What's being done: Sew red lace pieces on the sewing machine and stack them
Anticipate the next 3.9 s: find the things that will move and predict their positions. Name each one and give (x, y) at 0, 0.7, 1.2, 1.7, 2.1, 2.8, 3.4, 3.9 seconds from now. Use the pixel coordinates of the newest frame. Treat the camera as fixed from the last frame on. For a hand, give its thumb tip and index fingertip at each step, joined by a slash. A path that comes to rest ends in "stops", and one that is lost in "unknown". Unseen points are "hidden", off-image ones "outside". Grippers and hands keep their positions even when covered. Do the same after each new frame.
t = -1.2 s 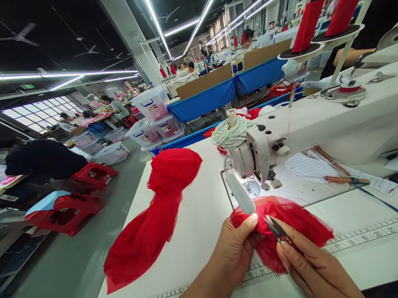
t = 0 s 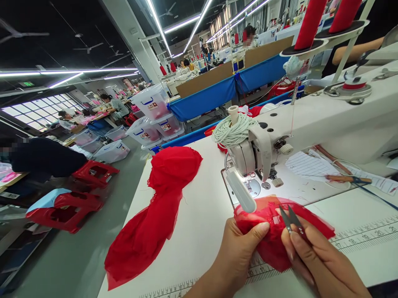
black and red thread snips: (295, 224) (299, 229) (301, 227) (301, 225) (300, 228) (305, 235) (305, 243) hidden
left hand: (270, 221)/(274, 229) (275, 228)/(276, 227) (277, 228)/(277, 227) (277, 227)/(276, 224) (277, 227)/(277, 225) (278, 226)/(276, 225) (271, 221)/(280, 240) (262, 210)/(268, 215)
right hand: (290, 232)/(277, 220) (282, 219)/(283, 232) (281, 219)/(283, 229) (281, 216)/(287, 230) (279, 219)/(284, 230) (280, 224)/(280, 227) (287, 228)/(282, 234) unknown

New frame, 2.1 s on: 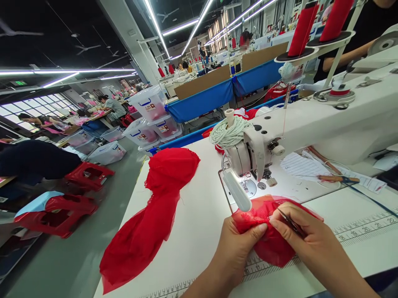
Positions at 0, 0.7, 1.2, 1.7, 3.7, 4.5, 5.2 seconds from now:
red lace and mesh piece: (272, 228) (271, 226) (272, 229) (279, 226) (279, 229) (285, 223) (285, 222)
black and red thread snips: (292, 224) (297, 232) (297, 239) hidden (339, 206) stops
left hand: (272, 225)/(272, 223) (272, 224)/(270, 223) (266, 219)/(274, 237) (257, 209)/(263, 214) (257, 213)/(257, 214) (261, 215)/(259, 218) (261, 216)/(258, 220)
right hand: (273, 217)/(278, 228) (275, 222)/(275, 225) (281, 226)/(276, 232) unknown

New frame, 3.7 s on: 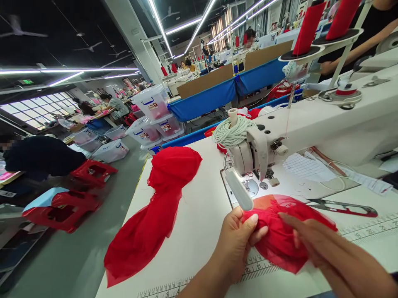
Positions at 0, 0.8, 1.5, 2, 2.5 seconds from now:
red lace and mesh piece: (281, 229) (287, 223) stops
left hand: (259, 213)/(258, 214) (262, 215)/(261, 217) (262, 215)/(260, 220) (262, 216)/(260, 218) (261, 216)/(260, 222)
right hand: (310, 248)/(288, 219) (288, 243)/(259, 218) (285, 243)/(261, 217) (281, 240)/(264, 214) (287, 242)/(266, 214)

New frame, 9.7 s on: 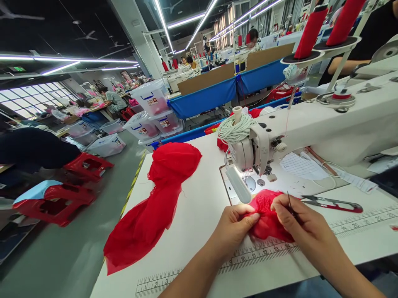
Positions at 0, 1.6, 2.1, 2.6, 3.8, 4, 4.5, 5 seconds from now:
black and red thread snips: (333, 204) (333, 204) (333, 204) (333, 204) (343, 208) (330, 215) (287, 218) (285, 210)
wooden-handled awl with blue ribbon: (294, 212) hidden hidden (365, 259) hidden hidden hidden hidden
left hand: (263, 213)/(259, 225) (249, 198)/(252, 205) (250, 198)/(250, 203) (270, 212)/(260, 206) (267, 215)/(256, 212) stops

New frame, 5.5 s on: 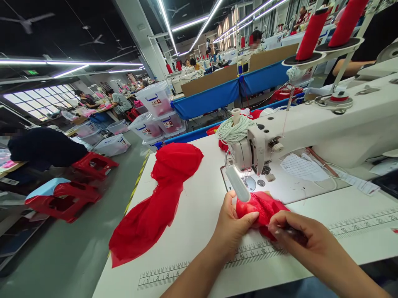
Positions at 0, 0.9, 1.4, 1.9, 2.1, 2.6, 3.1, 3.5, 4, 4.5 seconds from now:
red lace and mesh piece: (262, 212) (262, 215) (265, 213) (272, 271) outside (280, 284) (268, 246) (269, 226) (268, 219) (266, 216)
black and red thread snips: (292, 233) (282, 214) (306, 203) (326, 194) (323, 188) stops
wooden-handled awl with blue ribbon: hidden hidden hidden hidden (393, 205) (349, 203) stops
left hand: (264, 211)/(249, 194) (263, 213)/(256, 202) (253, 204)/(251, 204) unknown
right hand: (270, 230)/(272, 240) (287, 219)/(274, 208) unknown

